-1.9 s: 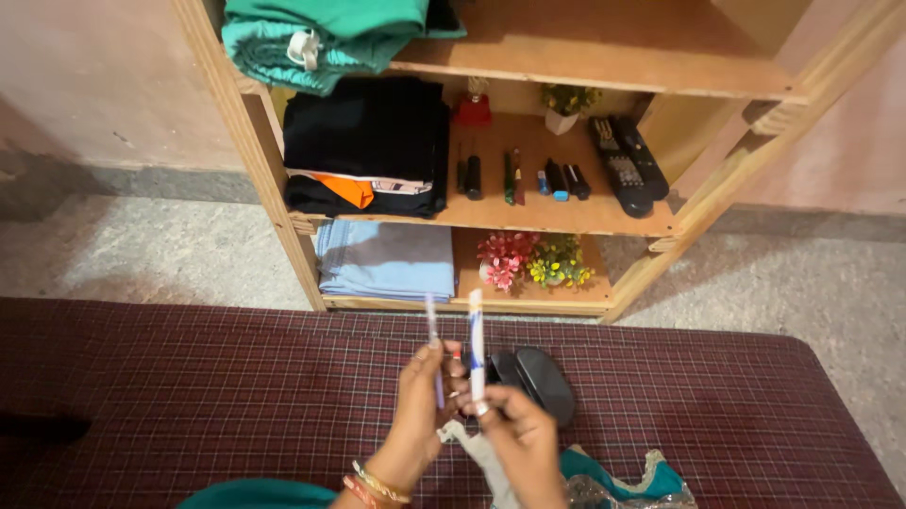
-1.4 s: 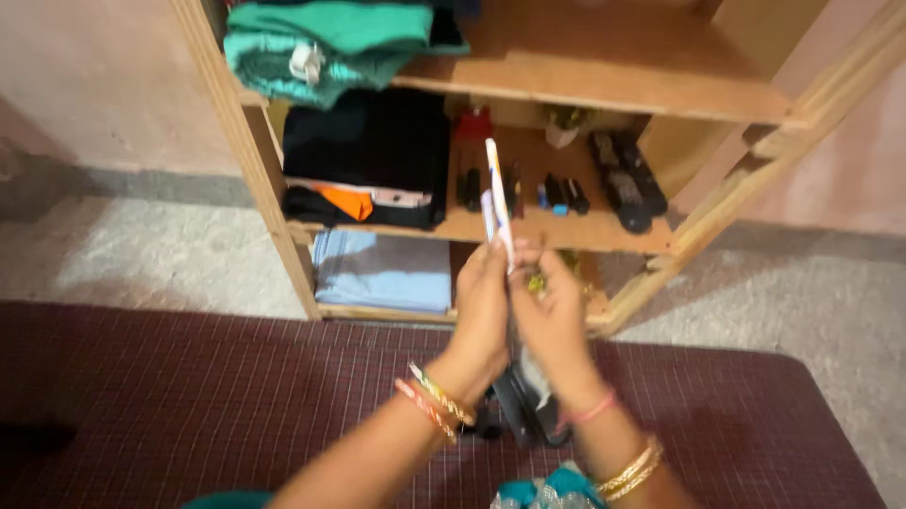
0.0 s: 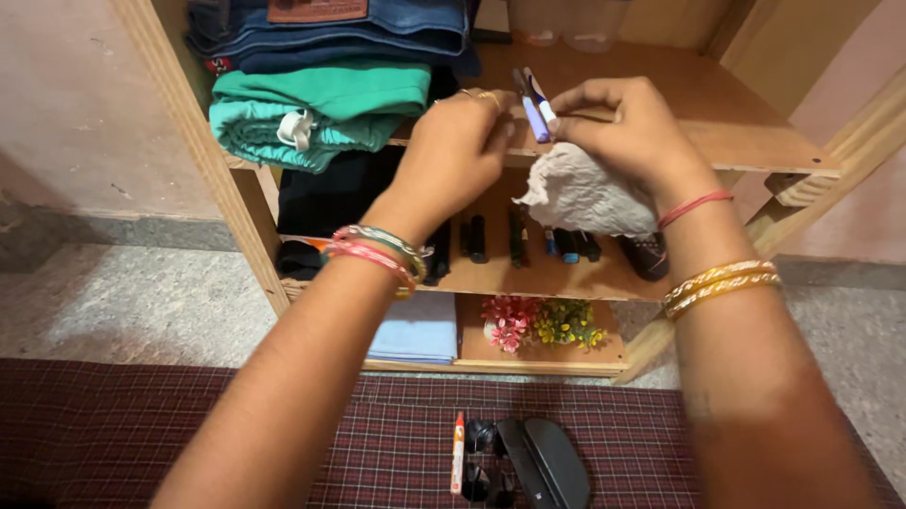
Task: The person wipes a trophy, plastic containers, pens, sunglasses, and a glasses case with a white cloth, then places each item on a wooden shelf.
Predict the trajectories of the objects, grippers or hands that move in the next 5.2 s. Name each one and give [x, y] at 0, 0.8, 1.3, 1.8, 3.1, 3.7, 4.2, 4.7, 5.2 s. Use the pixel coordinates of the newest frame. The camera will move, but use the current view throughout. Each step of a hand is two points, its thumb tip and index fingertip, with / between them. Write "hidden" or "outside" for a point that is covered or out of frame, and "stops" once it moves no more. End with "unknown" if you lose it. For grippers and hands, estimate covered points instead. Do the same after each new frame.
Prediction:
white cloth: [583, 194] [579, 197] [555, 189] [556, 189] [561, 185] [468, 508] [547, 463] [553, 463] [387, 450]
purple pen: [532, 113] [515, 116] [505, 123] [507, 127] hidden [495, 105] hidden hidden hidden
white pen: [541, 102] [530, 109] [516, 113] [501, 93] [505, 105] [505, 105] hidden hidden hidden
orange and white marker pen: [457, 452] [457, 452] [457, 452] [457, 452] [457, 452] [457, 452] [457, 452] [455, 453] [382, 411]
left hand: [507, 128]/[513, 103] [521, 127]/[517, 109] [507, 126]/[509, 105] [510, 131]/[500, 117] [502, 161]/[494, 120] [453, 491]/[455, 483] [449, 457]/[442, 448] [455, 453]/[460, 435] [391, 426]/[410, 399]
right hand: [553, 130]/[548, 113] [547, 140]/[542, 110] [528, 134]/[524, 100] [530, 131]/[527, 103] [564, 103]/[556, 98] [478, 449]/[465, 443] [559, 475]/[553, 457] [569, 466]/[563, 441] [389, 506]/[387, 444]

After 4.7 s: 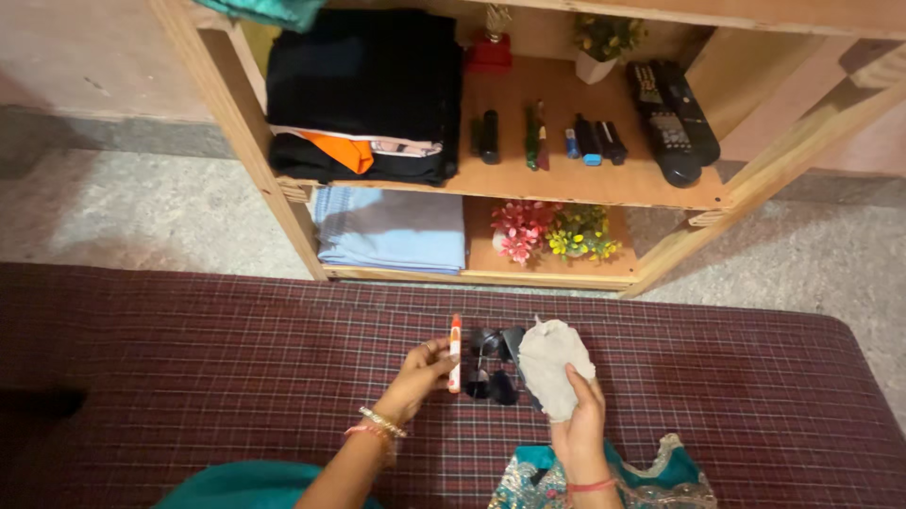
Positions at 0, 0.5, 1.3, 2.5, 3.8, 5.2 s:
white cloth: [553, 365] [384, 349] [426, 302] [481, 389] [403, 309] [388, 381]
orange and white marker pen: [454, 353] [369, 309] hidden [370, 367] hidden [355, 340]
left hand: [455, 356]/[460, 340] [389, 328]/[409, 302] [414, 357]/[445, 334] [395, 334]/[415, 308] [378, 350]/[420, 322] [373, 331]/[396, 297]
right hand: [570, 368]/[565, 345] [388, 401]/[384, 344] [421, 351]/[431, 309] [493, 424]/[491, 394] [391, 363]/[406, 312] [365, 453]/[398, 384]

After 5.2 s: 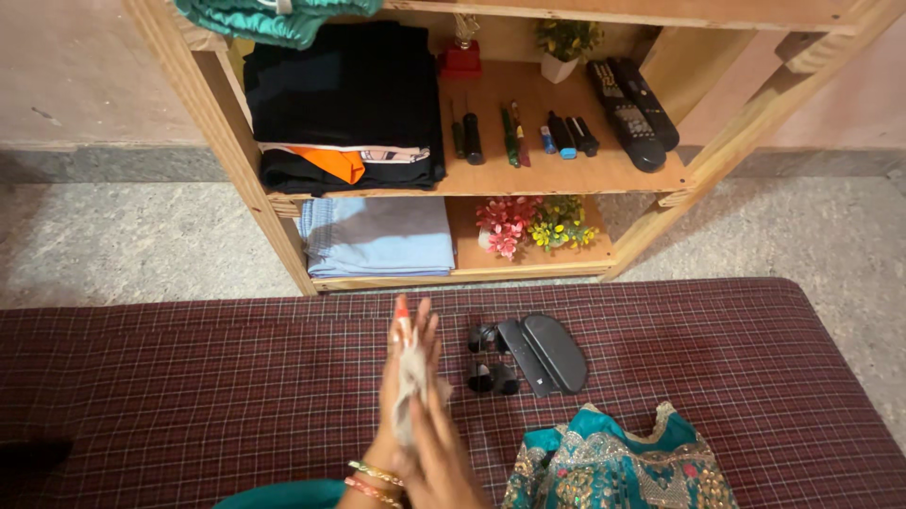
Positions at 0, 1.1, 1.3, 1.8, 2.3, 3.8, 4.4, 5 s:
white cloth: [411, 379] [487, 429] [507, 432] [552, 385] [637, 278] outside outside [581, 325]
orange and white marker pen: [403, 328] [462, 334] [460, 316] [527, 290] [638, 153] outside outside hidden
left hand: [390, 334]/[405, 300] [466, 361]/[478, 341] [475, 340]/[464, 313] [543, 336]/[524, 279] [553, 139]/[571, 39] [558, 133]/[587, 1] [560, 150]/[584, 8] [501, 281]/[529, 218]
right hand: [399, 449]/[419, 381] [469, 422]/[480, 411] [506, 412]/[515, 414] [531, 370]/[541, 329] [619, 245]/[638, 198] outside outside [603, 304]/[584, 298]

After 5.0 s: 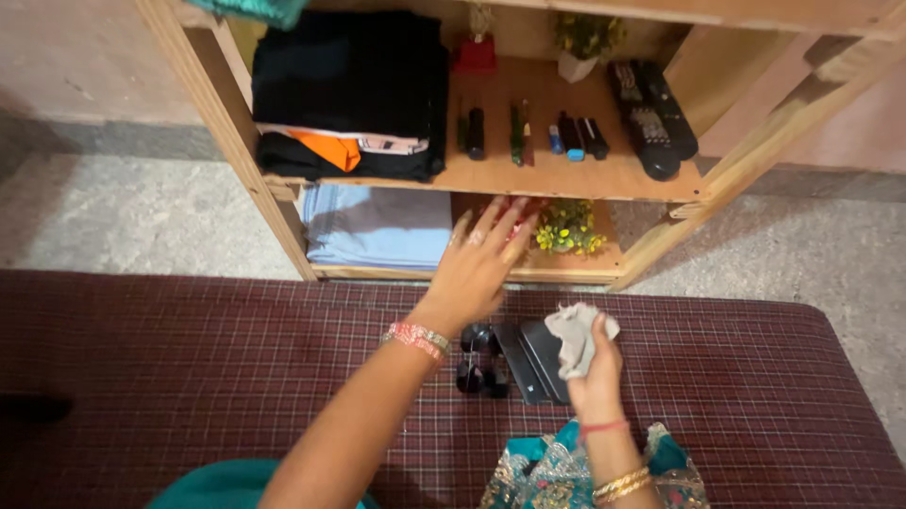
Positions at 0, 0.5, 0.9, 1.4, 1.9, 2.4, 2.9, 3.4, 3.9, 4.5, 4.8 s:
white cloth: [578, 336] [556, 364] [555, 365] [554, 362] [547, 373] [464, 303] [434, 319] [488, 329] [404, 375] [400, 395] [541, 364]
dark sunglasses: [471, 361] [471, 361] [470, 360] [478, 353] [471, 340] [411, 333] [385, 358] [382, 332] [355, 337] [334, 346] [346, 346]
left hand: [492, 284]/[525, 222] [469, 363]/[448, 346] [472, 366]/[453, 354] [482, 369]/[465, 360] [461, 352]/[456, 335] [417, 331]/[431, 311] [415, 337]/[436, 320] [400, 324]/[418, 306] [357, 325]/[400, 291] [358, 323]/[404, 292] [366, 321]/[398, 290]
right hand: [602, 317]/[584, 309] [583, 351]/[564, 341] [580, 351]/[561, 341] [577, 348]/[560, 338] [557, 360]/[553, 343] [460, 328]/[463, 298] [426, 351]/[428, 321] [494, 342]/[494, 331] [387, 407]/[401, 354] [389, 427]/[398, 385] [527, 382]/[528, 358]

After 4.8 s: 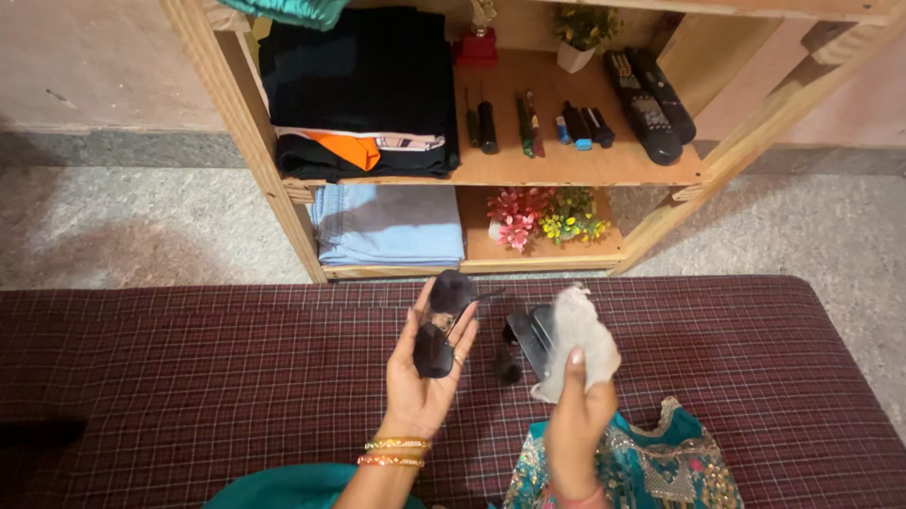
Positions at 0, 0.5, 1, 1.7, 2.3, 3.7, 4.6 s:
white cloth: [578, 344] [459, 301] [483, 382] [458, 317] [475, 366] [477, 307] [469, 334]
dark sunglasses: [442, 324] [435, 319] [430, 314] [469, 311] [452, 323] [451, 336] [452, 302]
left hand: [410, 313]/[435, 282] [436, 340]/[461, 307] [420, 311]/[424, 291] [453, 349]/[477, 327] [446, 335]/[464, 310] [444, 331]/[472, 311] [445, 340]/[464, 315]
right hand: [566, 361]/[563, 339] [449, 317]/[451, 281] [494, 383]/[482, 373] [453, 355]/[470, 302] [482, 390]/[485, 365] [439, 379]/[463, 311] [431, 402]/[449, 339]

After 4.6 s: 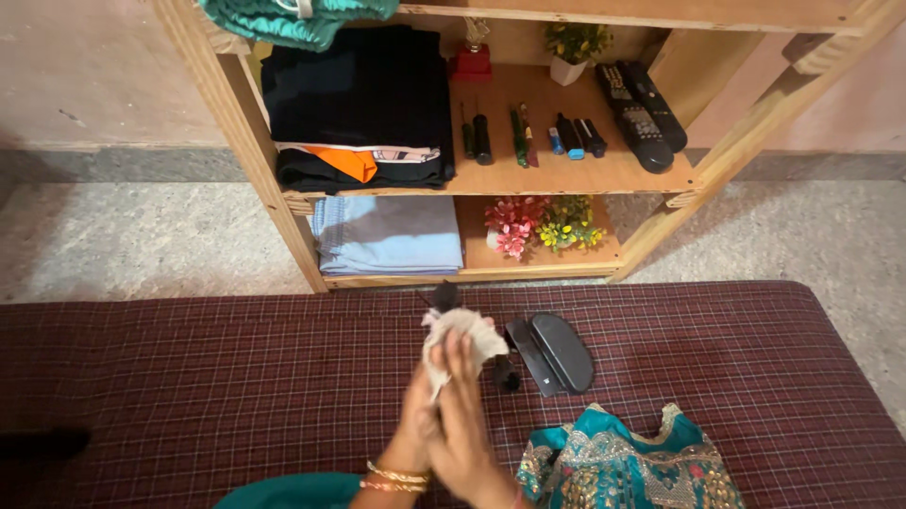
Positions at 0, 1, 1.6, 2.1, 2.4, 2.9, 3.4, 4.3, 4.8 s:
white cloth: [460, 339] [483, 315] [463, 373] [455, 371] [523, 361] [486, 402] [518, 407] [690, 250] [655, 63]
dark sunglasses: [444, 308] [452, 345] [450, 327] [463, 336] [458, 336] [485, 335] [504, 314] [663, 148] outside
left hand: [438, 346]/[457, 321] [469, 353]/[455, 317] [417, 325]/[433, 301] [431, 333]/[464, 321] [422, 330]/[457, 315] [462, 341]/[482, 311] [490, 322]/[499, 289] [617, 174]/[610, 142] [601, 98]/[624, 0]
right hand: [423, 408]/[440, 345] [483, 359]/[482, 337] [476, 368]/[471, 342] [460, 392]/[459, 369] [532, 361]/[524, 339] [499, 381]/[495, 355] [514, 382]/[517, 338] [720, 224]/[729, 186] outside

